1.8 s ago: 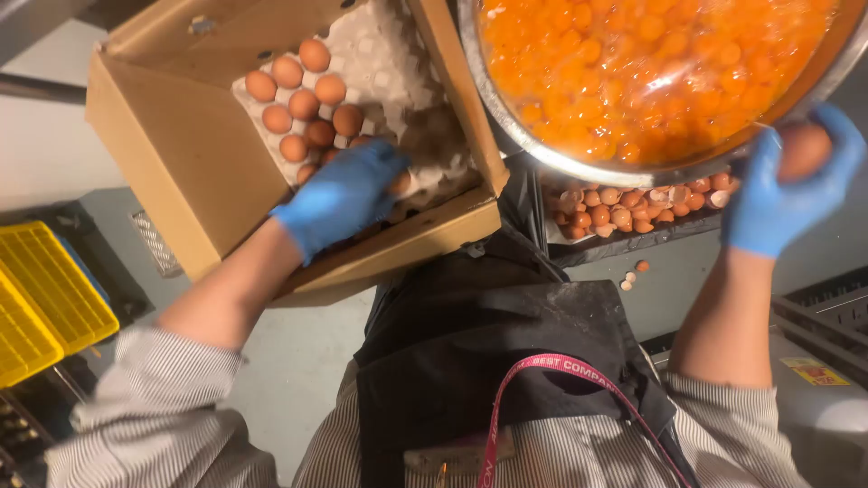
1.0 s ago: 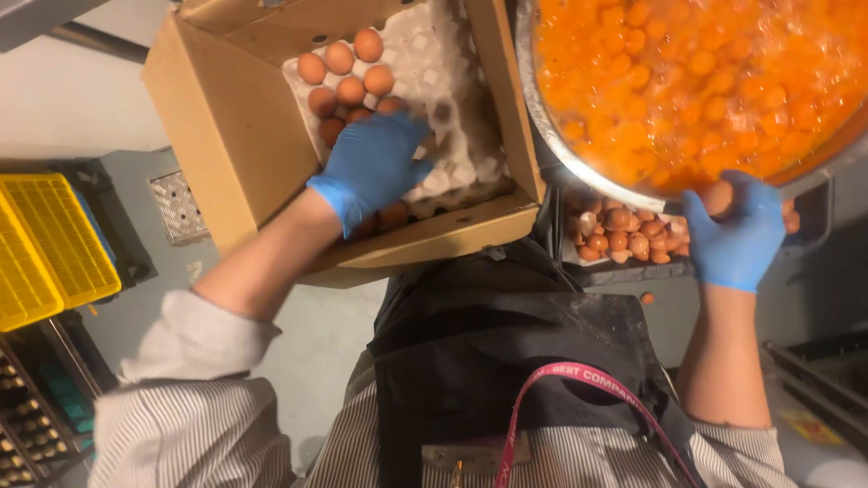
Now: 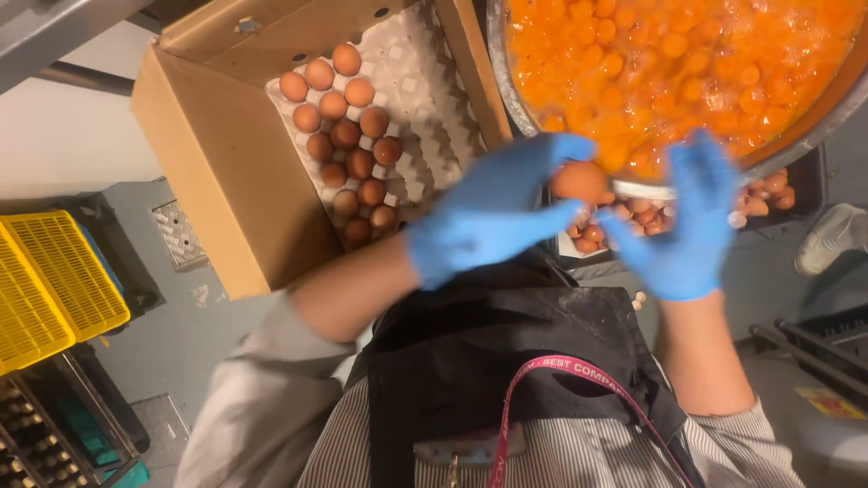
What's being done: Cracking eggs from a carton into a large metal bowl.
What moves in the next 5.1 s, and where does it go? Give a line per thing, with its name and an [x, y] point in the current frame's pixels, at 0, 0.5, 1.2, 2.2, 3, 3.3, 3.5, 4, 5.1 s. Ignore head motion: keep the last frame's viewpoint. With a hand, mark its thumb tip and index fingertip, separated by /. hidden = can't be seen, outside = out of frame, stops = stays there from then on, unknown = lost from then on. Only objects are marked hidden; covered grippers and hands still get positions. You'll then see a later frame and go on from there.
brown egg: [579, 183] [695, 168] [698, 190] hidden hidden hidden hidden hidden hidden
brown egg: [387, 150] [388, 143] [414, 103] [743, 131] hidden hidden hidden hidden hidden
brown egg: [374, 122] [374, 122] hidden [390, 129] [590, 189] [674, 190] [686, 152] [836, 229] hidden
brown egg: [359, 92] [359, 92] [359, 92] [359, 92] [359, 92] [365, 103] [368, 109] [351, 61] [710, 113]
left hand: [581, 209]/[588, 147] [393, 154]/[379, 149] [427, 131]/[422, 103] [388, 131]/[378, 122] [586, 211]/[604, 141] [354, 97]/[360, 93] [365, 124]/[359, 111] [363, 89]/[357, 46] [355, 70]/[353, 45]
right hand: [606, 209]/[673, 150] [675, 176]/[706, 155] [674, 216]/[734, 159] [708, 136]/[744, 119] [577, 196]/[595, 153] [647, 192]/[678, 168] [666, 155]/[699, 128] [807, 213]/[849, 194] [686, 106]/[721, 92]

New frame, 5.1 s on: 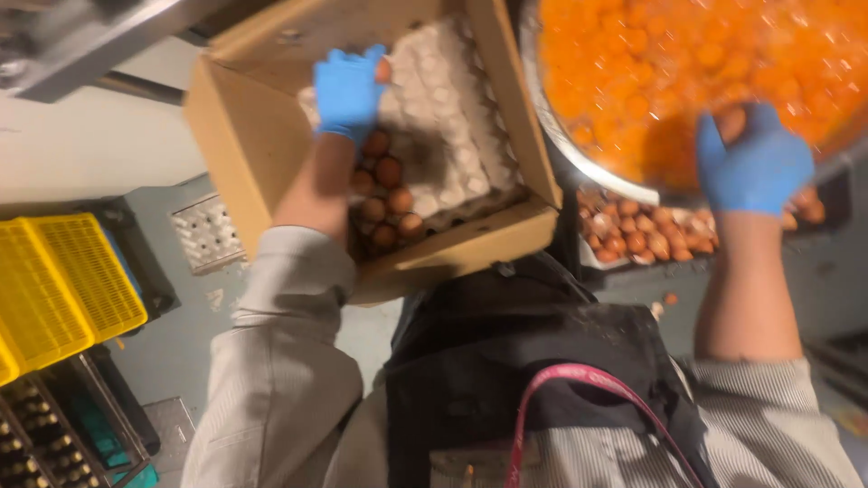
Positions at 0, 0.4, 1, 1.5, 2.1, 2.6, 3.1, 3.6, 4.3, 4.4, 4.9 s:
brown egg: [732, 125] outside hidden hidden hidden hidden hidden hidden hidden hidden hidden
brown egg: [381, 69] [395, 42] [632, 205] [719, 161] hidden hidden hidden hidden hidden hidden hidden
brown egg: [408, 225] [408, 225] [408, 225] [415, 204] [427, 170] [702, 178] [733, 130] hidden hidden hidden hidden
brown egg: [373, 209] [373, 209] [373, 209] hidden hidden hidden hidden [402, 153] [713, 168] [703, 151] [792, 111]
brown egg: [399, 199] [399, 199] [399, 199] [399, 199] [399, 199] [399, 199] [399, 199] [399, 199] [403, 178] stops
left hand: [376, 77]/[375, 54] [400, 67]/[388, 19] [623, 232]/[617, 159] [399, 221]/[406, 221] [405, 170]/[422, 152] [489, 182]/[476, 138] [380, 210]/[384, 202] [408, 175]/[410, 147] [408, 179]/[402, 160] [393, 183]/[391, 178] [389, 181]/[392, 174]
right hand: [708, 118]/[744, 104] [836, 166]/[859, 145] [660, 200]/[726, 153] [696, 175]/[718, 156] [799, 201]/[858, 189] [673, 181]/[708, 158] [710, 130]/[747, 118] [777, 217]/[818, 207] [686, 171]/[715, 153] [682, 152]/[711, 138] [771, 113]/[791, 96]

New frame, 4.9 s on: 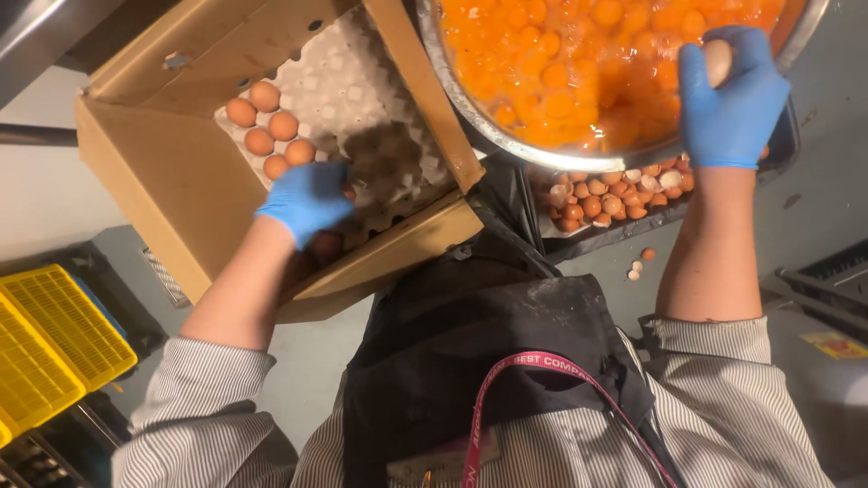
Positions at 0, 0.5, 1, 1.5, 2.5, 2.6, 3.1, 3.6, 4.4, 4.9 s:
brown egg: [347, 192] [448, 153] [669, 136] [708, 75] hidden hidden hidden hidden hidden hidden
brown egg: [325, 244] hidden hidden hidden [572, 163] [634, 137] [666, 88] hidden hidden hidden
brown egg: [303, 182] [303, 182] [303, 182] [303, 182] [303, 182] [303, 182] [320, 164] [345, 138] [646, 123] [695, 60]
left hand: [335, 194]/[338, 186] [451, 183]/[435, 107] [365, 208]/[358, 193] [345, 218]/[337, 209] [535, 211]/[513, 135] [469, 190]/[439, 116] [333, 172]/[325, 162] [356, 165]/[347, 113] [302, 183]/[297, 180] [300, 163]/[299, 168]
right hand: [698, 65]/[714, 45] [672, 165]/[727, 128] [654, 152]/[674, 126] [687, 79]/[708, 59] [554, 169]/[582, 130] [601, 144]/[631, 110] [647, 91]/[672, 77] [747, 143]/[803, 112] [631, 123]/[656, 104] [680, 66]/[690, 52]

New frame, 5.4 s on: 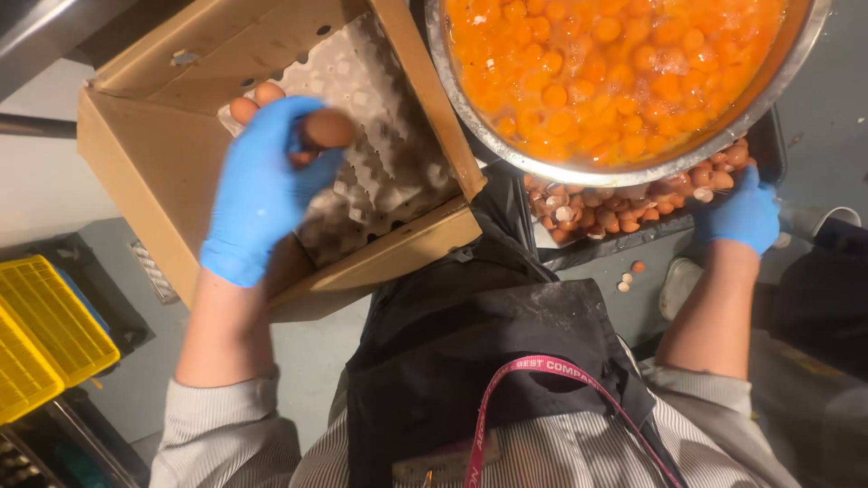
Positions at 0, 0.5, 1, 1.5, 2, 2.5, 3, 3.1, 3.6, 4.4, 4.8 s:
brown egg: [327, 129] [632, 156] [639, 96] hidden hidden hidden hidden hidden hidden hidden hidden
brown egg: [301, 157] [301, 157] [301, 141] [301, 115] [593, 171] [635, 115] hidden hidden hidden hidden hidden
brown egg: [285, 121] [285, 121] [285, 121] [285, 121] [285, 121] [301, 108] [330, 85] [442, 122] [644, 159] hidden hidden
brown egg: [269, 94] [269, 94] [269, 94] [269, 94] [269, 94] [269, 94] [269, 94] [269, 94] [288, 88] [346, 72] [612, 145]
left hand: [338, 159]/[326, 133] [437, 149]/[414, 106] [307, 145]/[308, 142] [327, 143]/[308, 97] [440, 170]/[424, 113] [279, 119]/[285, 120] [347, 117]/[343, 67] [452, 152]/[451, 87] [325, 104]/[303, 71] [355, 99]/[335, 52] [479, 140]/[463, 111]
right hand: [697, 189]/[737, 179] [620, 158]/[634, 135] [624, 113]/[649, 95] [709, 171]/[748, 152] [564, 177]/[580, 151] [617, 126]/[644, 106] [710, 170]/[779, 138] [666, 172]/[737, 132] [632, 159]/[656, 141] [705, 177]/[750, 163] [583, 164]/[614, 129]

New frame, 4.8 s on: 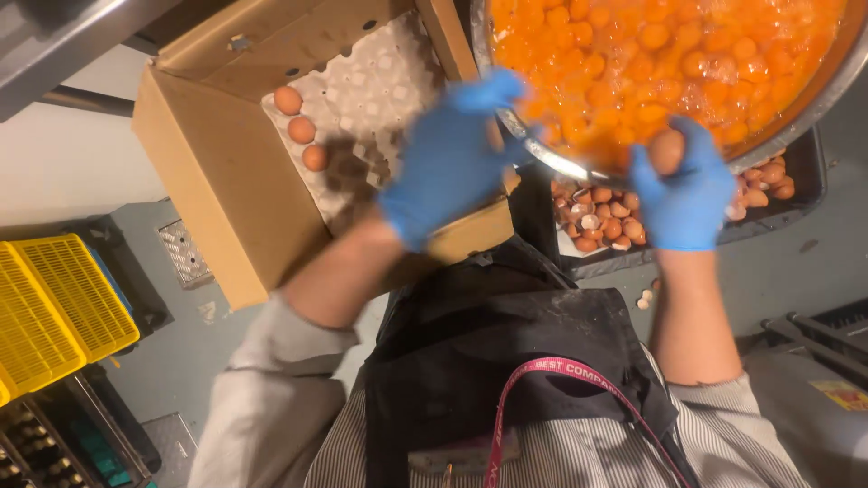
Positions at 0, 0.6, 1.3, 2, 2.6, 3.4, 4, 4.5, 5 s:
brown egg: [666, 150] [701, 103] hidden hidden hidden hidden hidden hidden hidden
brown egg: [287, 100] [297, 91] [561, 135] [701, 132] hidden hidden hidden hidden hidden
brown egg: [301, 129] [301, 129] [301, 129] [342, 110] [393, 88] [670, 143] hidden hidden hidden
brown egg: [315, 157] [315, 157] [315, 157] [315, 157] hidden hidden [401, 126] [709, 197] [715, 162]
left hand: [536, 136]/[522, 106] [300, 107]/[296, 95] [554, 163]/[556, 120] [321, 118]/[304, 128] [410, 114]/[399, 66] [331, 173]/[323, 171] [403, 169]/[402, 114] [461, 194]/[450, 135] outside
right hand: [631, 169]/[669, 135] [684, 110]/[709, 97] [689, 185]/[746, 133] [689, 137]/[718, 120] [739, 192]/[803, 165] [652, 145]/[682, 121] [760, 189]/[820, 173] [683, 194]/[724, 170] [685, 166]/[725, 144]

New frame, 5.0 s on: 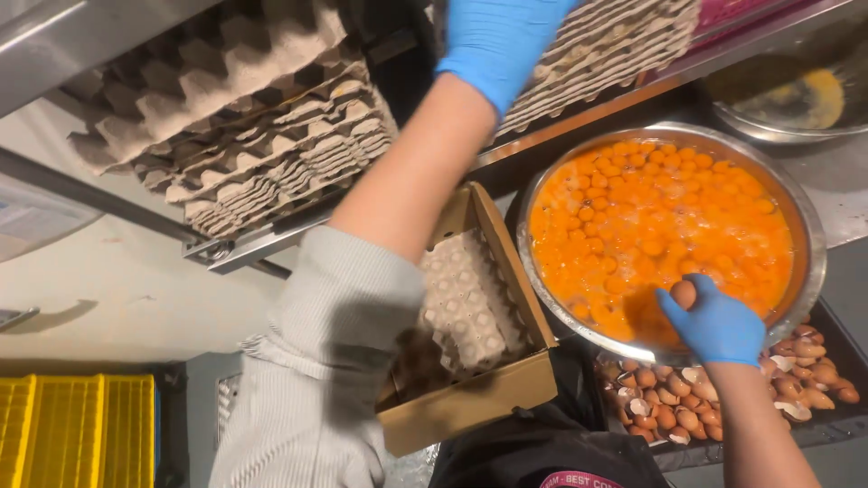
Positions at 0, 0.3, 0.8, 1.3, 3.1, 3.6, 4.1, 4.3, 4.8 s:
brown egg: [684, 293] [779, 314] hidden hidden hidden hidden hidden hidden hidden
grey pulp egg tray: [454, 309] [454, 309] [454, 309] [374, 275] hidden hidden hidden hidden hidden
brown egg: hidden hidden hidden hidden hidden [560, 274] [707, 268] [695, 244] hidden
left hand: [531, 18]/[529, 14] [555, 83]/[543, 67] [437, 338]/[455, 310] [405, 316]/[418, 294] [517, 309]/[521, 305] [546, 288]/[544, 245] [504, 286]/[498, 270] [493, 287]/[490, 275] [493, 246]/[490, 222]
right hand: [661, 296]/[690, 282] [735, 301]/[768, 296] [760, 335]/[779, 323] [569, 287]/[577, 265] unknown

